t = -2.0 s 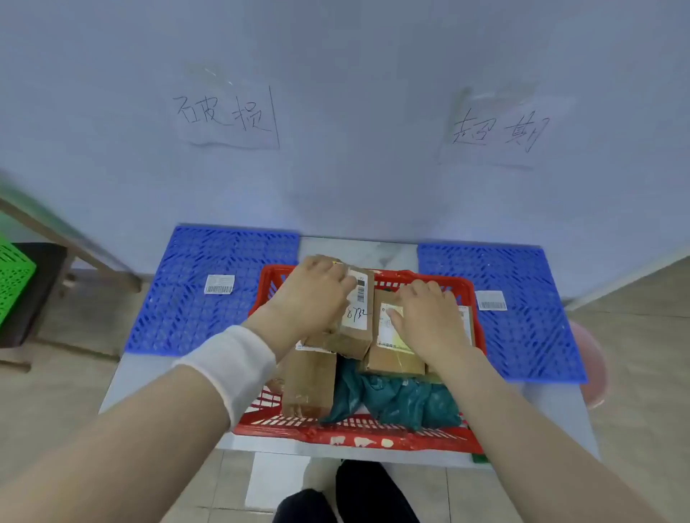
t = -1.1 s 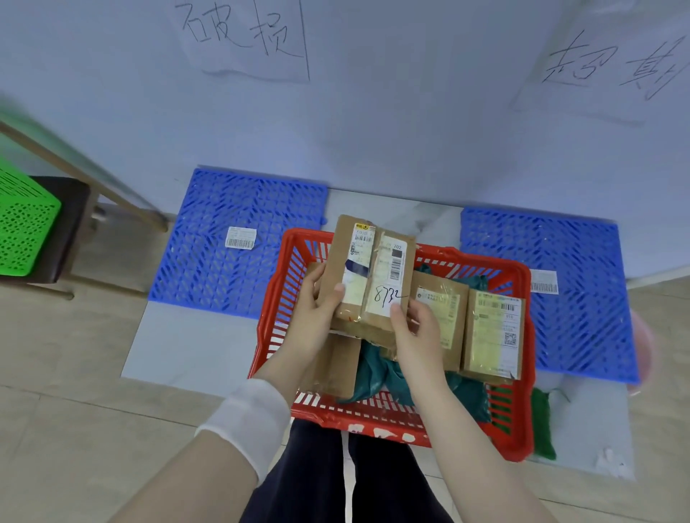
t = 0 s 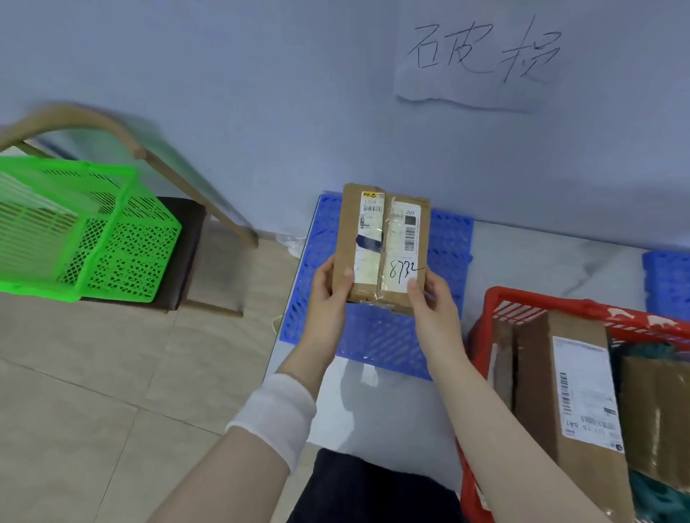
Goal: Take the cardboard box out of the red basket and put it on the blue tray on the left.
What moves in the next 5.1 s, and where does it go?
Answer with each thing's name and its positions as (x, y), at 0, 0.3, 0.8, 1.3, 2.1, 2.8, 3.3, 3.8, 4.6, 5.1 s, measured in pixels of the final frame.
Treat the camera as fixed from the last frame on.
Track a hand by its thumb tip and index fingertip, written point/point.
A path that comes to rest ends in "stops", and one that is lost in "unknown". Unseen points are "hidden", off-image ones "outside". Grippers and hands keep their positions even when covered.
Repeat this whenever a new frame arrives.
cardboard box marked 8732: (383, 244) (360, 232) (341, 212) stops
cardboard box with square yellowish label: (658, 418) (658, 418) (658, 418) (658, 418) (658, 418) (658, 418) (669, 414) (680, 397) (487, 279) (400, 244)
left hand: (353, 268)/(345, 257) (335, 246)/(331, 240) (320, 224)/(318, 221) (319, 218)/(315, 207) (462, 329)/(463, 291) outside outside/(671, 416) outside/(667, 411) (459, 324)/(446, 292) (377, 265)/(372, 257)
right hand: (410, 277)/(414, 266) (377, 255)/(378, 249) (351, 230)/(359, 225) (350, 223)/(366, 221) (486, 360)/(511, 321) outside outside outside (531, 332)/(550, 300) (418, 269)/(427, 254)

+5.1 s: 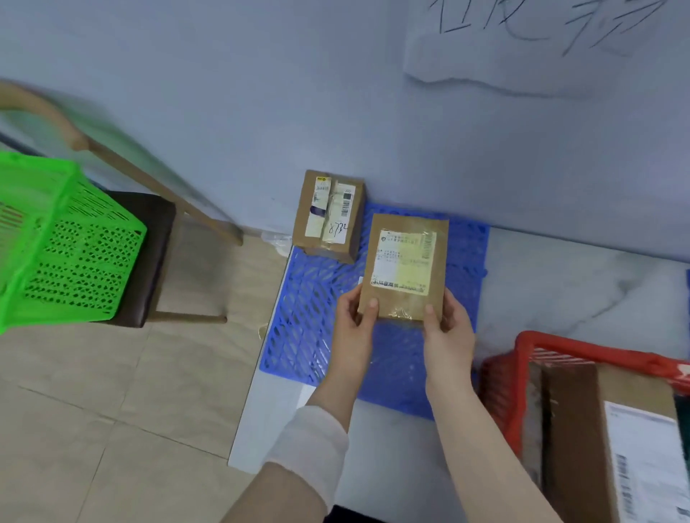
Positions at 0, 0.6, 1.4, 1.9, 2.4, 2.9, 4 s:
cardboard box with square yellowish label: (404, 266) (388, 227) (382, 219) stops
left hand: (376, 299)/(370, 285) (364, 252)/(352, 266) (375, 257)/(357, 264) (549, 455)/(534, 408) outside outside outside
right hand: (428, 303)/(439, 282) (402, 256)/(411, 247) (411, 268)/(436, 246) (595, 464)/(614, 393) outside outside outside

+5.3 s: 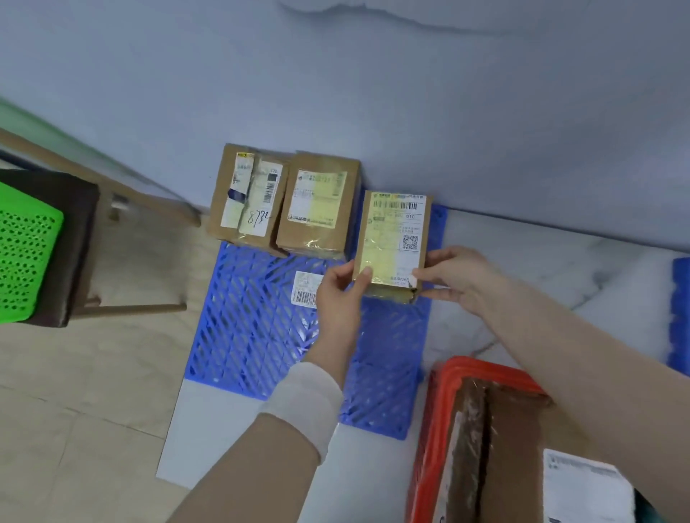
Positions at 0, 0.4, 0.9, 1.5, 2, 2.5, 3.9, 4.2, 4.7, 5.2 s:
small cardboard box with QR code label: (394, 243) (385, 229) (382, 215) stops
long cardboard box with white label: (561, 469) (561, 469) (561, 469) (561, 469) (561, 469) (519, 489) outside outside (291, 409) (308, 299)
left hand: (371, 270)/(364, 267) (364, 250)/(352, 264) (362, 236)/(354, 261) (476, 396)/(452, 354) outside outside unknown
right hand: (411, 278)/(419, 260) (400, 261)/(409, 248) (396, 239)/(412, 233) (517, 429)/(538, 364) outside outside outside outside (321, 468)/(370, 436) (322, 323)/(349, 323)

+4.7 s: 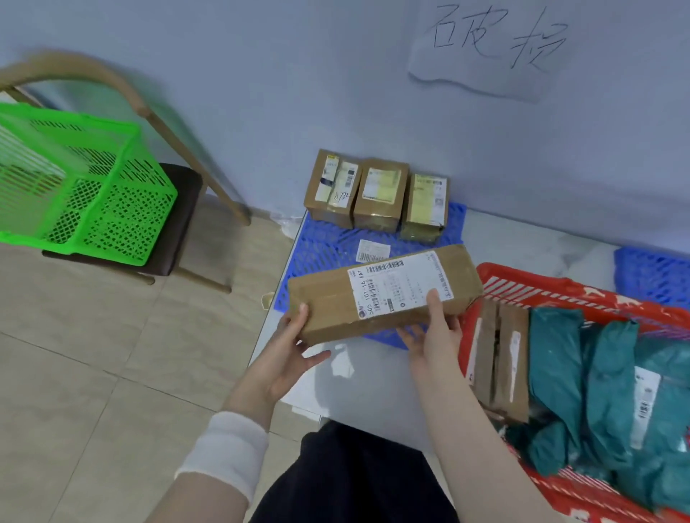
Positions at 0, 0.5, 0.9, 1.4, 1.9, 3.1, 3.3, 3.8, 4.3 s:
long cardboard box with white label: (384, 293) (373, 252) (370, 243) stops
cardboard box with torn taped seam: (499, 359) (499, 359) (499, 359) (499, 359) (499, 359) (501, 351) (501, 349) (509, 356) (584, 363)
left hand: (307, 305)/(316, 300) (326, 240)/(322, 244) (327, 233)/(323, 233) (333, 233)/(304, 240) (426, 271)/(415, 245) (503, 381)/(481, 357) (506, 378)/(481, 354) (515, 381)/(489, 358) (566, 386)/(524, 360)
right hand: (423, 291)/(437, 300) (393, 257)/(405, 267) (387, 251)/(401, 259) (386, 251)/(389, 263) (459, 297)/(463, 287) (500, 385)/(499, 394) (499, 382)/(501, 390) (511, 383)/(504, 391) (617, 418)/(601, 407)

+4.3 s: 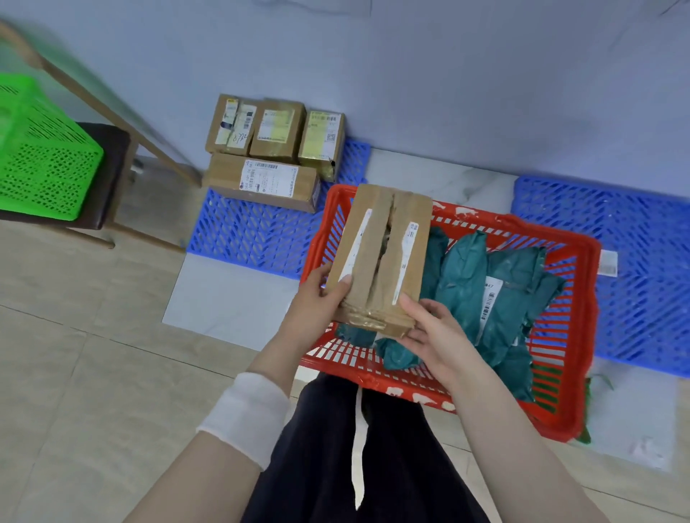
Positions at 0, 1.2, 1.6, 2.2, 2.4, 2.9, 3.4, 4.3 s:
cardboard box with torn taped seam: (381, 257) (191, 231) (185, 205) (185, 221) (186, 231) (229, 232) (247, 217) (242, 217)
left hand: (352, 273)/(339, 260) (168, 240)/(171, 236) (162, 218)/(163, 210) (172, 241)/(175, 238) (175, 237)/(178, 243) (197, 223)/(196, 227) (219, 217)/(213, 221) (256, 227)/(260, 207)
right hand: (396, 299)/(405, 298) (197, 245)/(217, 241) (190, 222)/(215, 219) (201, 236)/(220, 230) (193, 236)/(224, 239) (264, 228)/(276, 232) (283, 212)/(285, 218) (291, 246)/(319, 222)

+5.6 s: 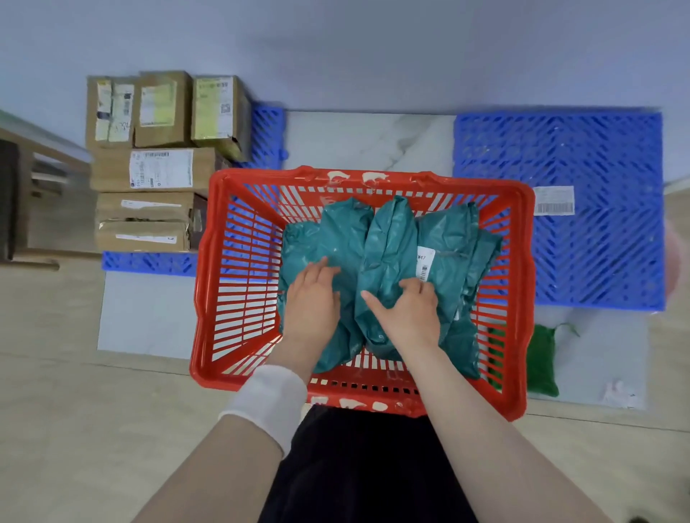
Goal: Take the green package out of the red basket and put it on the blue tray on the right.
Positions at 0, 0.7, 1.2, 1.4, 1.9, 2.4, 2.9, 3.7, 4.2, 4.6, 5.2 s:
green plastic mailer with white label: (388, 270) (392, 289) (513, 340) (657, 365) outside outside (673, 175) (646, 158) stops
left hand: (333, 288)/(335, 260) (341, 291)/(334, 275) (483, 327)/(448, 304) (613, 345)/(556, 313) outside/(689, 283) outside/(688, 221) (640, 178)/(616, 185) (629, 177)/(596, 166) (680, 305)/(685, 282) (598, 353)/(594, 330) (401, 330)/(394, 303)
right hand: (363, 289)/(402, 282) (405, 294)/(407, 298) (579, 335)/(548, 333) outside/(646, 334) outside outside outside/(681, 180) outside outside (655, 362)/(670, 315) (466, 327)/(476, 283)

